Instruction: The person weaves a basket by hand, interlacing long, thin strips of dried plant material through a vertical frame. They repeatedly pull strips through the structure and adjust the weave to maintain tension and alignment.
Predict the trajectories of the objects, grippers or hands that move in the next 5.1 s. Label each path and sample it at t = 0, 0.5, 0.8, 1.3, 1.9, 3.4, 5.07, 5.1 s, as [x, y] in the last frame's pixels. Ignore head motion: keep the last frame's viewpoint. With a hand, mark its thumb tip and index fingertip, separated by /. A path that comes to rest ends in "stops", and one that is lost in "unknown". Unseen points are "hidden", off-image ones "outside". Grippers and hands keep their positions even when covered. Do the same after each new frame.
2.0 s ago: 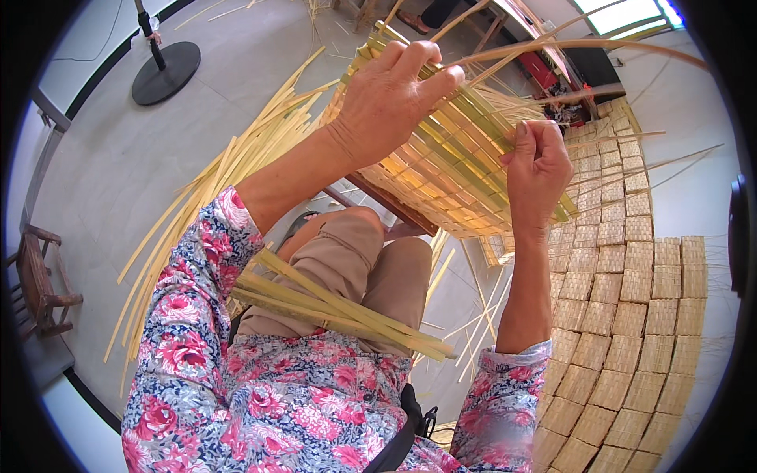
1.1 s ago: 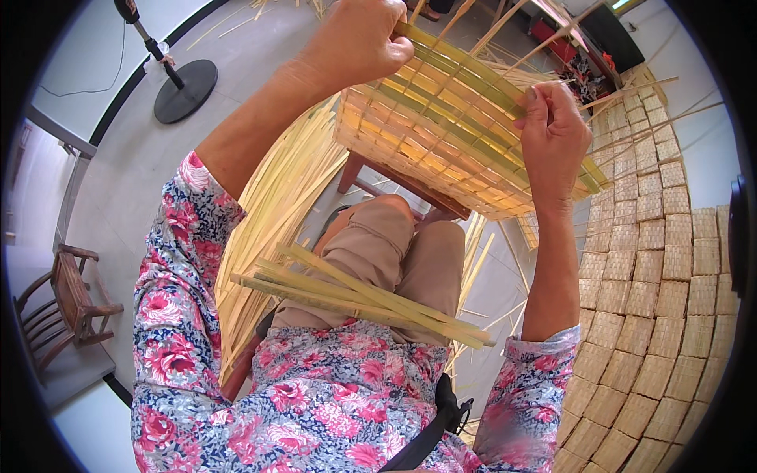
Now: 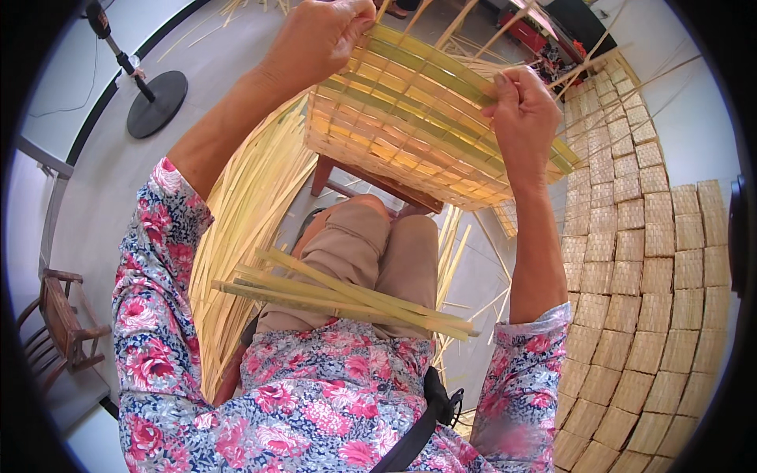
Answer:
woven bamboo basket: [426, 118] [417, 141] [383, 131] [383, 131] [383, 131] [383, 131] [470, 117] [470, 118]
bundle of green bamboo strips: [345, 304] [345, 304] [345, 304] [326, 326] [337, 351] [330, 370] [368, 357] [368, 357]
left hand: [367, 22]/[368, 15] [335, 61]/[333, 53] [223, 160]/[227, 158] [248, 285]/[248, 285] [278, 235]/[280, 230] [280, 245]/[281, 243] [563, 38]/[561, 36] [571, 32]/[567, 28]
right hand: [501, 77]/[498, 83] [524, 75]/[520, 52] [418, 280]/[417, 242] [405, 336]/[410, 305] [402, 361]/[405, 336] [413, 380]/[414, 359] [526, 91]/[544, 71] [525, 88]/[542, 72]

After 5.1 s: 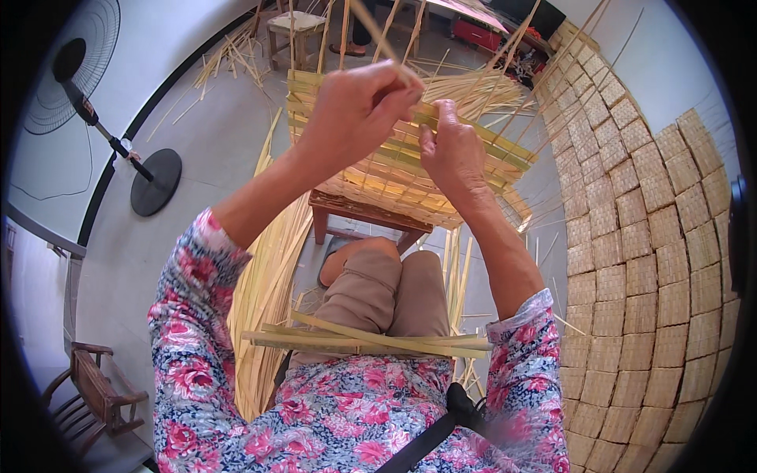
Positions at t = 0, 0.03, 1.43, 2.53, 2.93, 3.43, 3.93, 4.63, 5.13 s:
woven bamboo basket: [402, 160] [403, 160] [389, 163] [388, 169] [383, 168] [388, 166] [383, 167] stops
thin bamboo strip: [376, 35] [393, 31] [424, 100] [425, 109] [416, 113] hidden hidden hidden hidden
left hand: [410, 96]/[414, 91] [417, 85]/[420, 81] [431, 92]/[423, 99] [432, 97]/[425, 106] [418, 100]/[416, 107] [434, 96]/[427, 104] [428, 97]/[422, 104] [424, 106]/[416, 114] [436, 102]/[427, 108]
right hand: [430, 128]/[440, 107] [429, 126]/[440, 107] [426, 135]/[432, 130] [421, 135]/[431, 134] [419, 139]/[425, 133] [428, 132]/[433, 125] [427, 133]/[432, 124] [428, 130]/[431, 128] [428, 139]/[432, 150]

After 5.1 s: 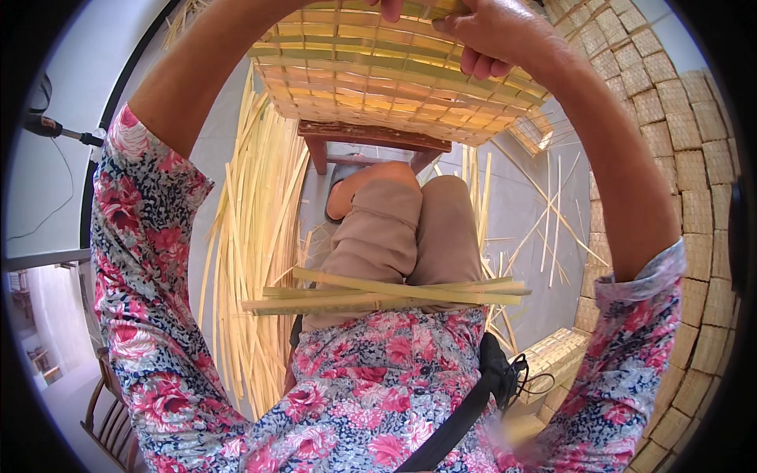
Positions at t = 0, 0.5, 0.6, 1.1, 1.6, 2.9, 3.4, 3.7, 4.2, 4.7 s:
woven bamboo basket: [384, 73] [380, 80] [378, 83] [390, 75] [395, 61] [376, 31] [376, 31] [376, 31] [384, 33] [380, 41]
wide green bamboo strip: [400, 290] [400, 290] [400, 290] [400, 290] [400, 290] [419, 212] [397, 137] [479, 32] [692, 105] [676, 51]
left hand: outside outside/[436, 3] outside outside outside [280, 196]/[281, 201] [199, 95]/[209, 97] [161, 4]/outside unknown
right hand: [451, 27]/[458, 41] [446, 33]/[453, 49] [444, 28]/[454, 44] [455, 6]/[458, 7] [470, 47]/[454, 15] [538, 223]/[533, 231] [572, 207]/[561, 205] [610, 187]/[602, 183] [616, 82]/[606, 63] [555, 33]/[547, 28]

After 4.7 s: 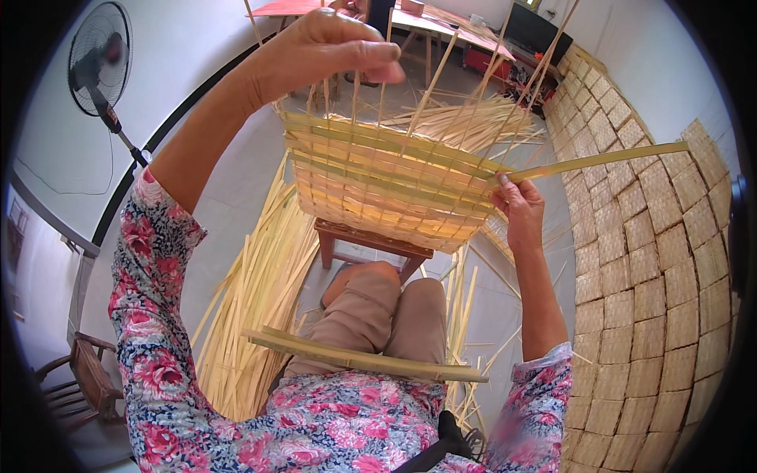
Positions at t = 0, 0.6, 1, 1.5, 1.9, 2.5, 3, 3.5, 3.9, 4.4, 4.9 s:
woven bamboo basket: [390, 180] [388, 186] [384, 190] [394, 190] [397, 196] [389, 189] [386, 188] [386, 178] [395, 175] [396, 183] [393, 185]
wide green bamboo strip: [591, 161] [596, 179] [589, 181] [620, 159] [626, 147] [352, 95] [374, 113] [407, 111] [397, 101] [387, 99] [396, 103]
left hand: [387, 63]/[400, 62] [464, 109]/[476, 81] [469, 110]/[482, 94] [465, 127]/[466, 130] [449, 142]/[486, 136] [423, 183]/[453, 175] [425, 177]/[454, 165] [319, 47]/[316, 34] [400, 121]/[392, 116] [396, 121]/[391, 117] [394, 125]/[399, 119]
right hand: [504, 177]/[499, 175] [493, 190]/[489, 188] [485, 193]/[481, 197] [505, 171]/[501, 160] [499, 164]/[493, 150] [511, 164]/[509, 165] [507, 159]/[506, 160] [515, 162]/[516, 150] [516, 159]/[522, 155] stops

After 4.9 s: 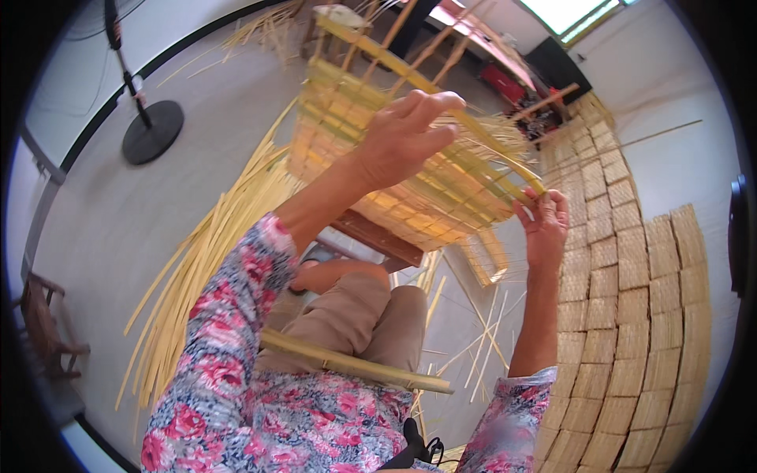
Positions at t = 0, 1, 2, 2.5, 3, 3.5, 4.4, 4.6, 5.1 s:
woven bamboo basket: [402, 177] [415, 176] [419, 182] [421, 188] [424, 180] [425, 184] [430, 192] [430, 186] [422, 186]
wide green bamboo strip: [444, 101] [440, 123] [452, 133] [453, 130] [456, 132] [459, 136] [456, 137] [456, 131] [446, 130]
left hand: [442, 130]/[452, 128] [437, 111]/[440, 107] [414, 104]/[432, 92] [416, 97]/[412, 94] [406, 103]/[415, 90] [458, 129]/[456, 121] [473, 111]/[477, 101] [445, 96]/[447, 87] [463, 96]/[461, 99]
right hand: [544, 196]/[542, 195] [544, 208]/[542, 206] [550, 224]/[550, 222] [557, 234]/[557, 231] [553, 222]/[552, 220] [548, 219]/[547, 217] stops

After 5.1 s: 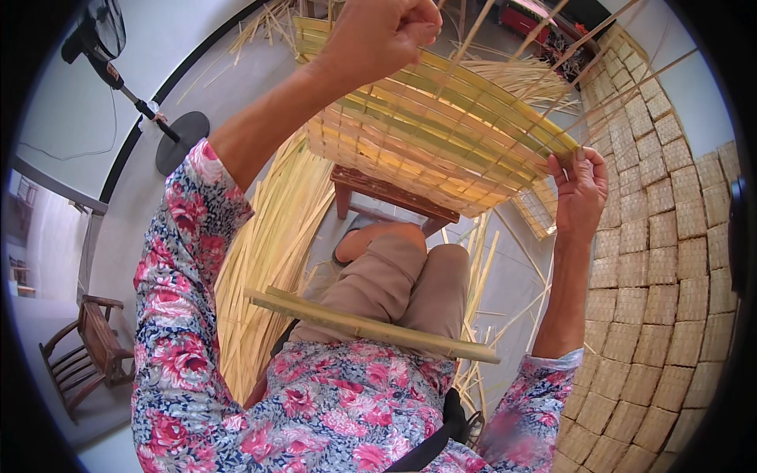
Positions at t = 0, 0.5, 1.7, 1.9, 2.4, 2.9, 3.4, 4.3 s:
woven bamboo basket: [426, 130] [427, 123] [446, 131] [448, 135] [437, 132] [429, 130] [432, 137] [420, 125]
wide green bamboo strip: [450, 69] [452, 66] [469, 75] [471, 75] [459, 75] [449, 67] [451, 71] [456, 57]
left hand: [433, 23]/[433, 27] [400, 46]/[420, 15] [321, 20]/outside [300, 17]/[311, 19] [296, 22]/[309, 27] [295, 29]/[299, 29] [274, 41]/[287, 36] [312, 83]/[317, 76]
right hand: [582, 151]/[582, 150] [585, 155]/[584, 152] [593, 156]/[581, 142] [587, 148]/[573, 139] [575, 144]/[562, 140] [573, 135]/[563, 130] [586, 156]/[577, 140] [553, 161]/[551, 161]

